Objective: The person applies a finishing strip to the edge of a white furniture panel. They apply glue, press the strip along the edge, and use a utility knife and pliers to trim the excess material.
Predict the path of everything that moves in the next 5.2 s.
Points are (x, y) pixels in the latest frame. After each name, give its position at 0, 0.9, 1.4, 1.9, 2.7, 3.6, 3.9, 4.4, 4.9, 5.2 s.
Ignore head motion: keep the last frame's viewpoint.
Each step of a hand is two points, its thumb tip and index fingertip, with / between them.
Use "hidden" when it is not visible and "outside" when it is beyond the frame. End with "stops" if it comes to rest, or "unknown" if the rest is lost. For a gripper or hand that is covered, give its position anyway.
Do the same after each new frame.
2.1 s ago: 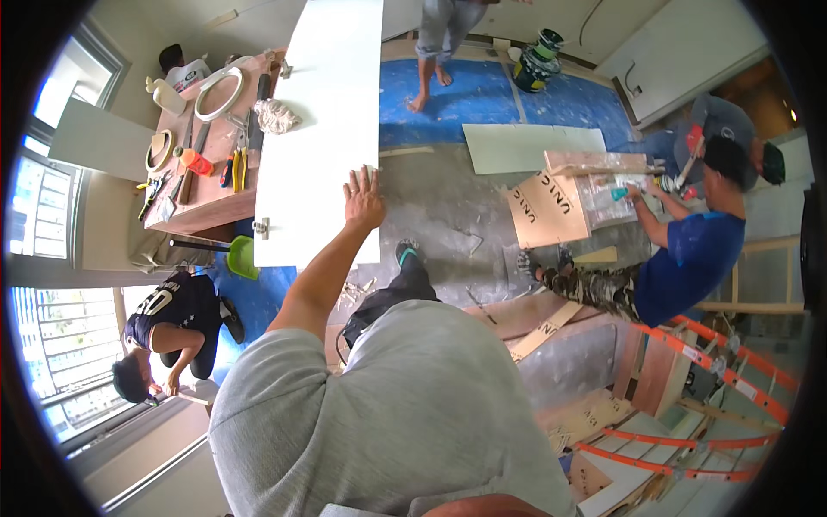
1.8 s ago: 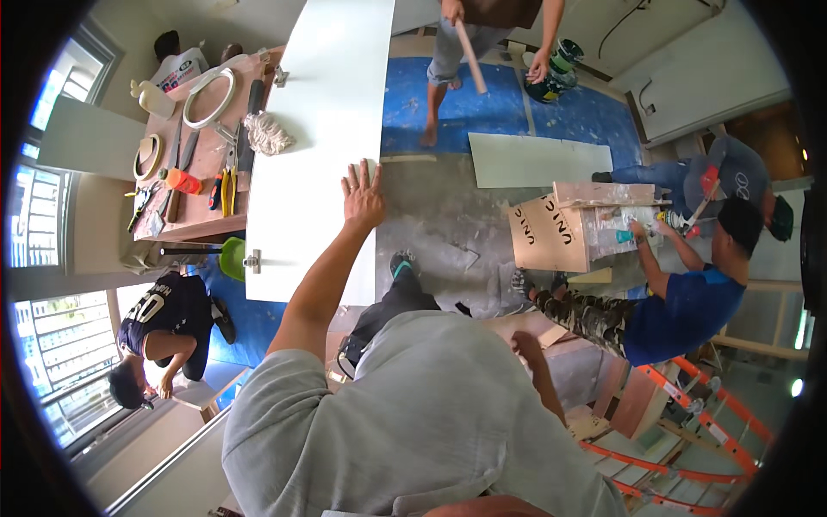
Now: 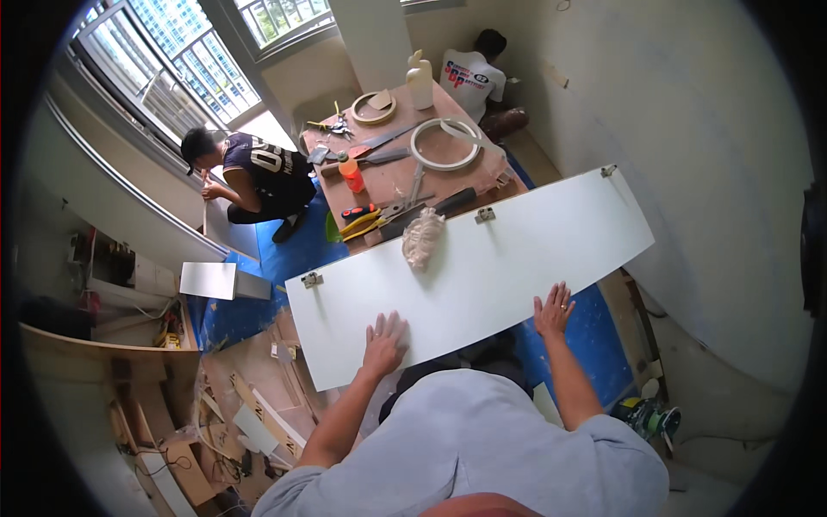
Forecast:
crumpled beige rag: (423, 238) (423, 238) (420, 230) (404, 179) (406, 188) stops
left hand: (405, 350)/(403, 324) (482, 349)/(467, 335) (425, 252)/(409, 240) (428, 211)/(404, 195) (473, 331)/(447, 339) (458, 340)/(461, 345) (430, 347)/(433, 349) (436, 357)/(440, 349) (443, 361)/(443, 349) (440, 358)/(442, 343)
right hand: (536, 297)/(557, 284) (528, 261)/(521, 239) (528, 220)/(534, 199) (514, 226)/(516, 204) (563, 210)/(559, 190) (566, 248)/(561, 225) (546, 265)/(540, 239) (527, 200)/(529, 189) (521, 206)/(526, 203) (516, 207)/(526, 205)

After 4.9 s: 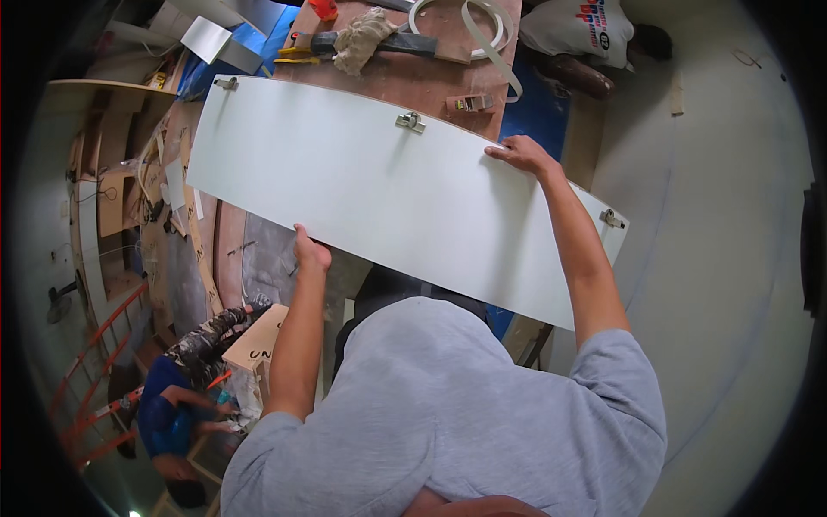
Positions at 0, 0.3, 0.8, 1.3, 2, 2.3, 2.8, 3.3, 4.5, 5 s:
long white cabinet door panel with hinges: (385, 184) (380, 187) (385, 197) (426, 98) (456, 96) (440, 113) (454, 148) (449, 146) (424, 155) (526, 202)
left hand: (295, 223)/(309, 213) (293, 218)/(311, 206) (295, 224)/(312, 206) (297, 198)/(337, 174) (366, 159)/(407, 146) (371, 155)/(403, 143) (376, 159)/(401, 151) (379, 151)/(402, 155) (319, 148)/(307, 141) (316, 113)/(309, 80)
right hand: (487, 151)/(505, 155) (482, 147)/(503, 157) (500, 156)/(527, 166) (760, 138)/(759, 129) (729, 252)/(741, 250) (659, 224)/(680, 223) (624, 235)/(657, 234) (623, 235)/(654, 233) (621, 249)/(652, 245) (608, 254)/(643, 238)

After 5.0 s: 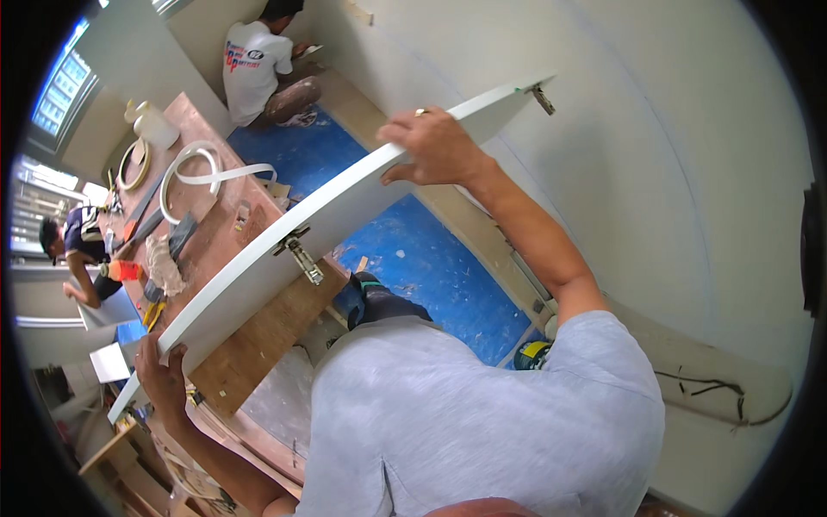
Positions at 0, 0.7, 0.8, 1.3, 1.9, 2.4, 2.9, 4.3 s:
long white cabinet door panel with hinges: (310, 239) (235, 312) (232, 318) (244, 287) (184, 352) (160, 375) (164, 371) (146, 377)
left hand: (181, 350)/(159, 340) (177, 348)/(151, 342) (179, 346)/(153, 342) (178, 329)/(157, 322) (179, 351)/(162, 342) (194, 359)/(182, 334) (215, 417)/(200, 396) (160, 317)/(144, 300)
right hand: (384, 185)/(388, 142) (357, 193)/(364, 168) (361, 192)/(364, 165) (391, 164)/(384, 141) (151, 427)/(114, 394) (150, 408)/(125, 384) (157, 399)/(146, 394) (155, 401)/(148, 401)

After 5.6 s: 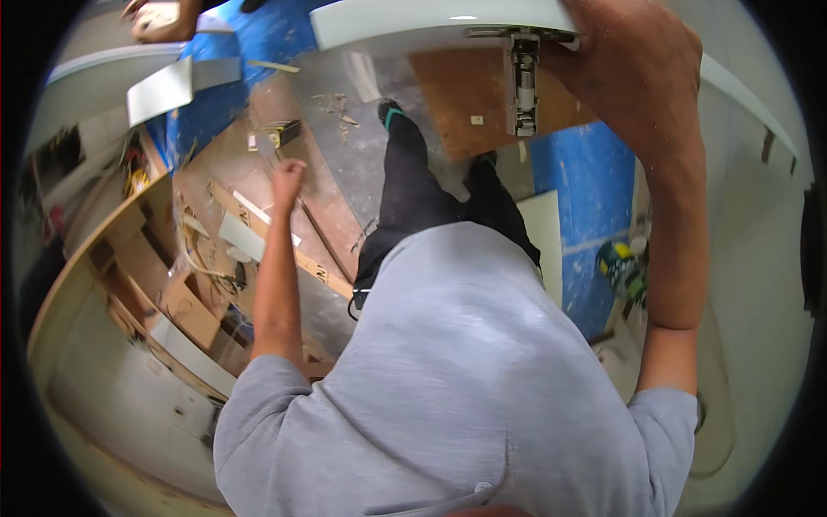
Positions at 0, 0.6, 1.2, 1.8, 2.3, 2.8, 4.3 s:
long white cabinet door panel with hinges: (478, 26) (606, 102) (592, 59) (576, 37) (588, 39) (675, 35) outside
left hand: (301, 165)/(303, 165) (419, 267)/(422, 269) (441, 278)/(441, 277) (368, 249)/(374, 255) (333, 223)/(334, 223) (366, 82)/(347, 17) (333, 3)/outside
right hand: (544, 27)/(570, 8) (501, 3)/outside outside outside outside (549, 9)/outside outside

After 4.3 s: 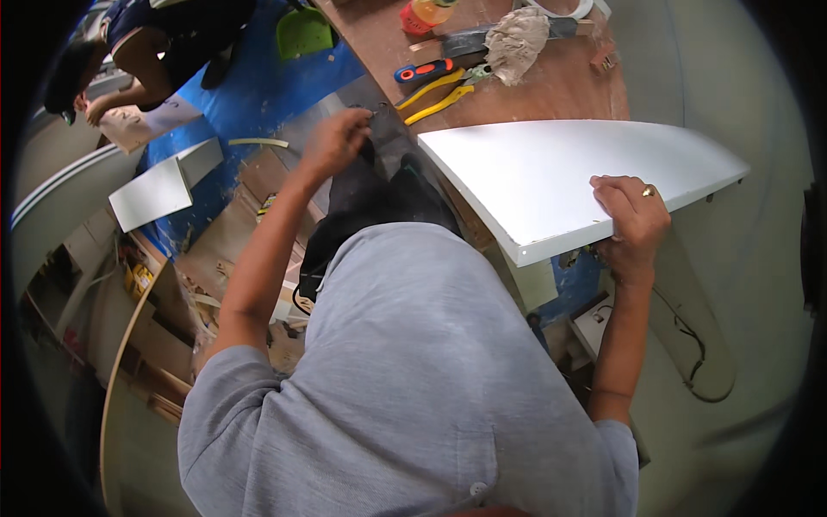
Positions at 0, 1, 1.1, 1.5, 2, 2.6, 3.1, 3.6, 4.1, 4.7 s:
long white cabinet door panel with hinges: (607, 168) (585, 162) (586, 163) (590, 166) (594, 162) (633, 169) (637, 163) (653, 147) (642, 145) (640, 127)
left hand: (366, 133)/(368, 115) (414, 175)/(418, 144) (413, 173)/(417, 142) (429, 179)/(419, 135) (420, 177)/(420, 147) (471, 221)/(513, 169) (455, 148)/(464, 127) (427, 125)/(427, 100) (418, 120)/(410, 95) (360, 127)/(352, 105)
right hand: (592, 200)/(602, 197) (592, 198)/(609, 189) (591, 198)/(608, 189) (592, 197)/(607, 190) (593, 202)/(605, 196) (585, 199)/(594, 183) (622, 176)/(636, 143) (645, 157)/(654, 130) (658, 153)/(669, 130) (701, 155)/(704, 135)

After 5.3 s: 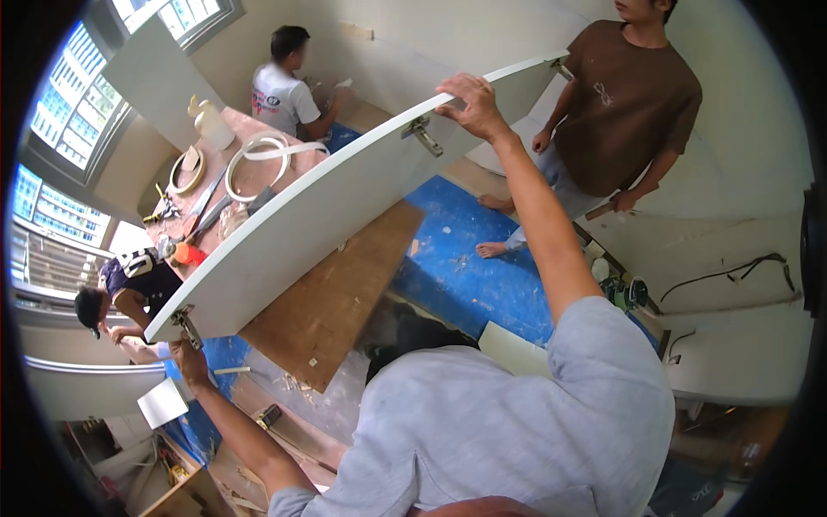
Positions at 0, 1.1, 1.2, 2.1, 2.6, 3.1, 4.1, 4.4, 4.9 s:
long white cabinet door panel with hinges: (342, 207) (367, 202) (364, 212) (358, 339) (352, 325) (351, 304) (333, 315) (321, 318) (345, 299)
left hand: (180, 330)/(179, 322) (162, 385)/(159, 368) (169, 409)/(166, 390) (195, 483)/(196, 469) (196, 445)/(207, 438) (195, 425)/(213, 426) (216, 422)/(223, 425) (250, 449)/(255, 447) (269, 469)/(272, 460)
right hand: (435, 109)/(442, 89) (480, 132)/(462, 127) (473, 132)/(457, 129) (483, 245)/(468, 242) (480, 235)/(465, 241) (482, 229)/(468, 240) (456, 240)/(446, 245) (436, 267)/(427, 274) (420, 283)/(420, 290)

